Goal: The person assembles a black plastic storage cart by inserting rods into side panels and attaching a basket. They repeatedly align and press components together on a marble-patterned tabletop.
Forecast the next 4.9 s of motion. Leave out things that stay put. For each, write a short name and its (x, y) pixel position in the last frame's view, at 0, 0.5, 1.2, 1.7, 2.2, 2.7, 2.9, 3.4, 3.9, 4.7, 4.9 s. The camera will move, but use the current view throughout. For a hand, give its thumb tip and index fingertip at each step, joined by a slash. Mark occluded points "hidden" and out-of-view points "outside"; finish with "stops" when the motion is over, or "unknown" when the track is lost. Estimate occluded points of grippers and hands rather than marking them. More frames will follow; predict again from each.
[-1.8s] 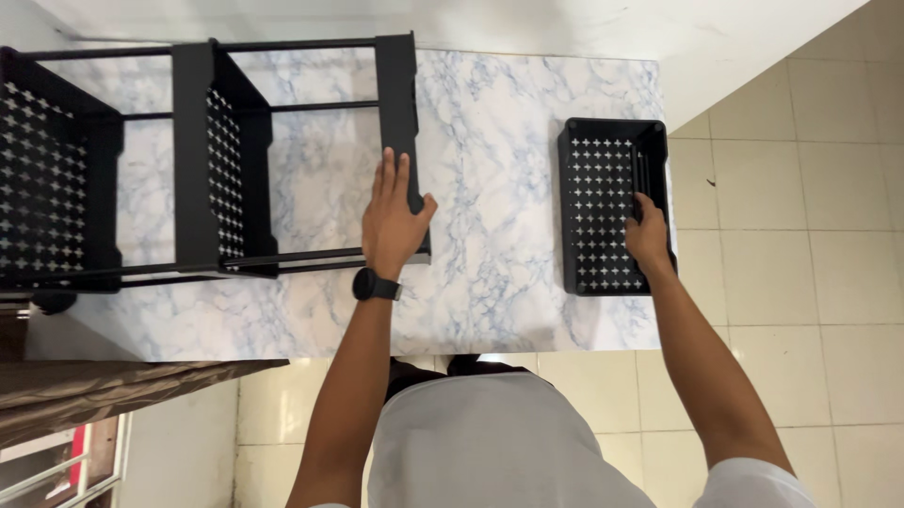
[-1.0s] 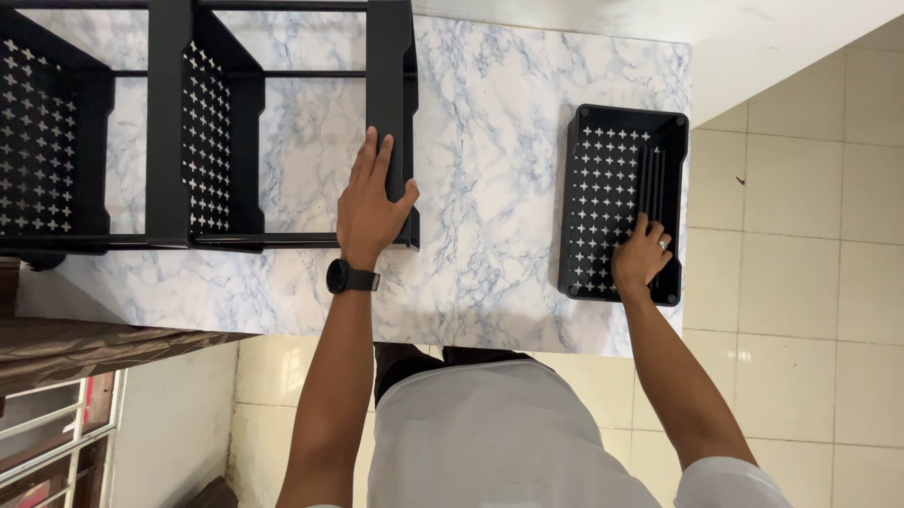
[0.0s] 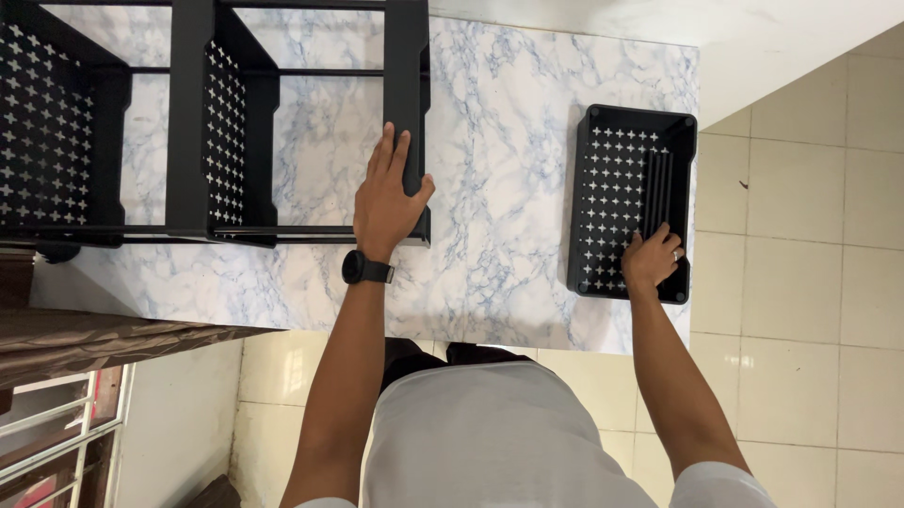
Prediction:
black three-tier wheeled cart: (206, 124) (206, 124) (206, 124) (206, 124) (206, 124) (206, 124) (206, 124) (204, 124) (173, 122) (155, 118) (164, 96)
bunch of black rods: (658, 195) (630, 196) (593, 184) (586, 186) stops
left hand: (425, 179)/(405, 130) (423, 180)/(402, 132) (422, 181)/(402, 134) (423, 177)/(398, 132) (403, 169)/(397, 153) (230, 252)/(203, 240) (247, 253)/(186, 236) (244, 234)/(208, 231) (212, 205)/(163, 201) (176, 128)/(120, 144) (172, 90)/(120, 107)
right hand: (635, 236)/(668, 224) (607, 228)/(644, 215) (590, 223)/(600, 213) (598, 226)/(605, 212) (474, 249)/(470, 234) (420, 254)/(429, 238) (412, 252)/(420, 243) (410, 238)/(418, 231) (423, 210)/(435, 212) (459, 150)/(461, 147) (456, 114)/(458, 112)

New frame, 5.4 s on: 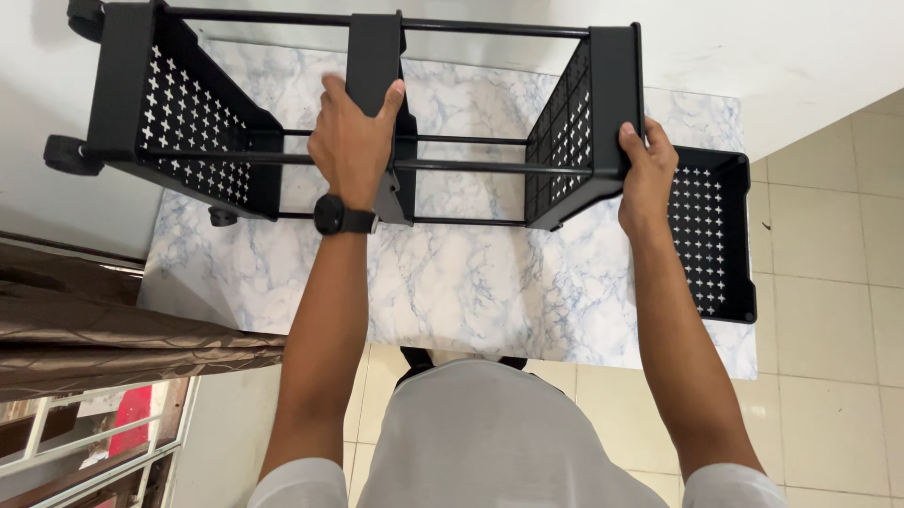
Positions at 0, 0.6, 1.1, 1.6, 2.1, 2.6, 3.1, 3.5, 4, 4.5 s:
black three-tier wheeled cart: (379, 120) (383, 113) (379, 116) (355, 134) stops
left hand: (403, 85)/(344, 89) (376, 151)/(327, 148) (410, 179)/(358, 159) (387, 201)/(335, 189) (418, 222)/(374, 208) (556, 192)/(557, 162) (562, 191)/(554, 170) (563, 191)/(550, 171) (566, 193)/(548, 172) (568, 199)/(549, 176)
right hand: (626, 127)/(622, 116) (636, 165)/(617, 151) (637, 169)/(607, 145) (620, 182)/(588, 165) (609, 186)/(573, 171) (610, 184)/(575, 175) (610, 135)/(612, 118) (609, 141)/(612, 118) stops

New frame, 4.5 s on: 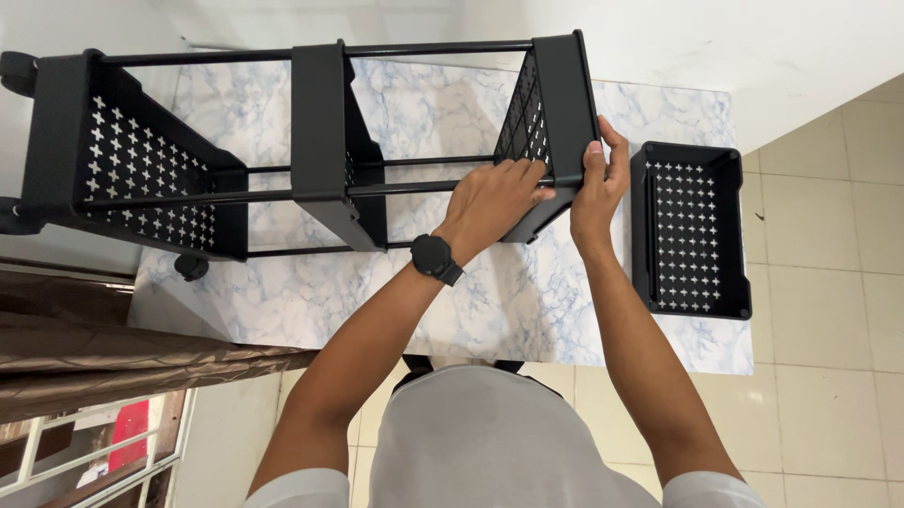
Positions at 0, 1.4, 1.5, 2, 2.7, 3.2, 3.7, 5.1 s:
black three-tier wheeled cart: (329, 144) (326, 145) (323, 145) (319, 139) (332, 104) (358, 123) (373, 142) (383, 156)
left hand: (551, 199)/(531, 177) (542, 179)/(523, 158) (490, 135)/(473, 117) (347, 86)/(280, 37) (343, 113)/(286, 49) (377, 183)/(330, 147) (392, 226)/(347, 209) (402, 255)/(350, 241)
right hand: (596, 143)/(596, 120) (602, 141)/(597, 121) (600, 140)/(596, 119) (590, 84)/(591, 85) (595, 145)/(600, 156) (586, 208)/(592, 207) (574, 234)/(581, 233) (561, 266)/(561, 261)

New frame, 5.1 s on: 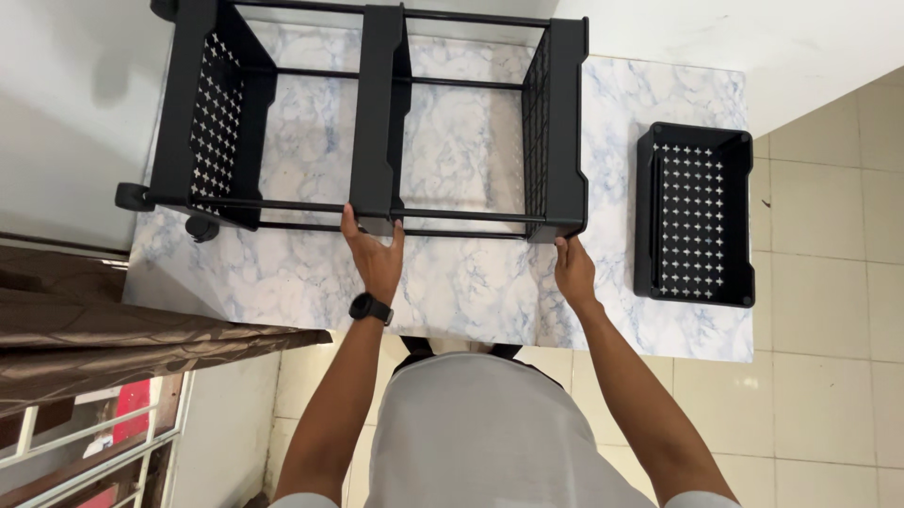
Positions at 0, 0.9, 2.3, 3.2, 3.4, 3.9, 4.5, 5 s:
black three-tier wheeled cart: (380, 121) (385, 119) (383, 117) (376, 116) (372, 113) (370, 113) (370, 110) (345, 79)
left hand: (399, 224)/(346, 207) (534, 233)/(532, 208) (547, 228)/(526, 219) (454, 154)/(441, 132) (386, 122)/(357, 94) (386, 116)/(348, 99) (386, 118)/(350, 105) (372, 136)/(330, 106)
right hand: (560, 238)/(560, 234) (582, 183)/(585, 176) (584, 182)/(571, 194) (577, 182)/(565, 198) (572, 182)/(566, 199) (563, 139)/(575, 133) (564, 120)/(566, 127) (604, 123)/(590, 164)

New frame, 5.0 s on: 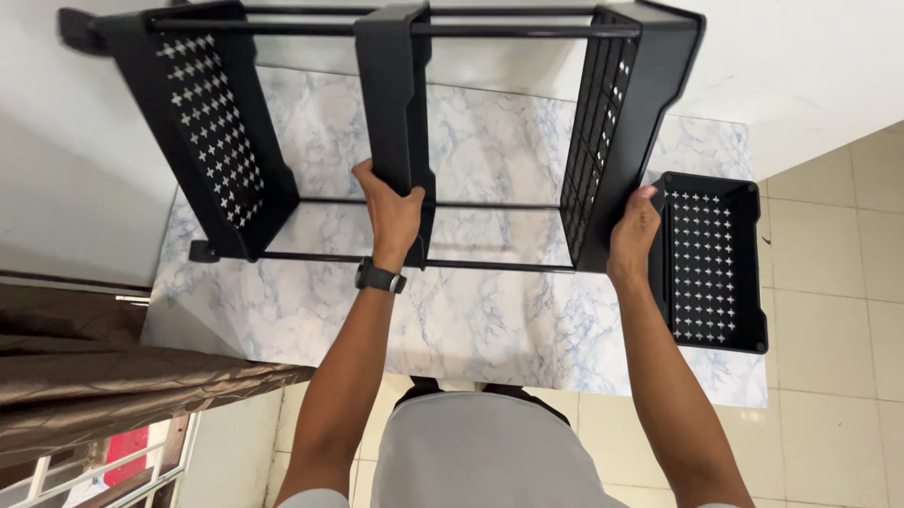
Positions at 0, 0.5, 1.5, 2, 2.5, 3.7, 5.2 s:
black three-tier wheeled cart: (397, 134) (401, 149) (393, 157) (389, 163) (398, 174) stops
left hand: (418, 187)/(379, 158) (423, 238)/(386, 213) (417, 245)/(375, 229) (424, 265)/(378, 258) (569, 240)/(574, 219) (615, 233)/(595, 214) (610, 237)/(601, 214)
right hand: (650, 183)/(632, 219) (650, 223)/(624, 243) (606, 238)/(593, 252) (611, 244)/(596, 256) (708, 235)/(668, 209) (681, 203)/(642, 223) (679, 205)/(641, 224)

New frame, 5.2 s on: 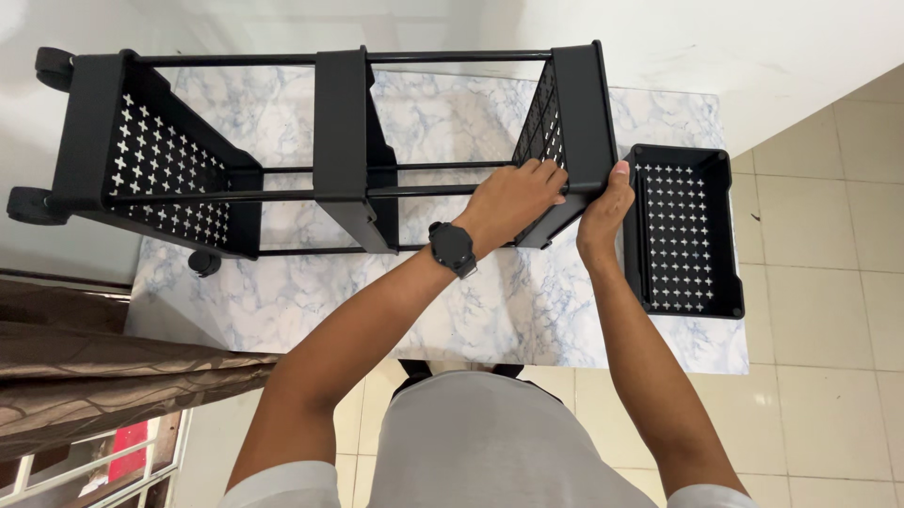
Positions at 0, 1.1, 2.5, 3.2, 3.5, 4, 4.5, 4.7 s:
left hand: (561, 204)/(551, 182) (562, 201)/(538, 190) (562, 203)/(545, 178) (569, 200)/(546, 185) (562, 197)/(545, 185) (559, 201)/(533, 185) (566, 204)/(546, 173) (517, 160)/(499, 130)

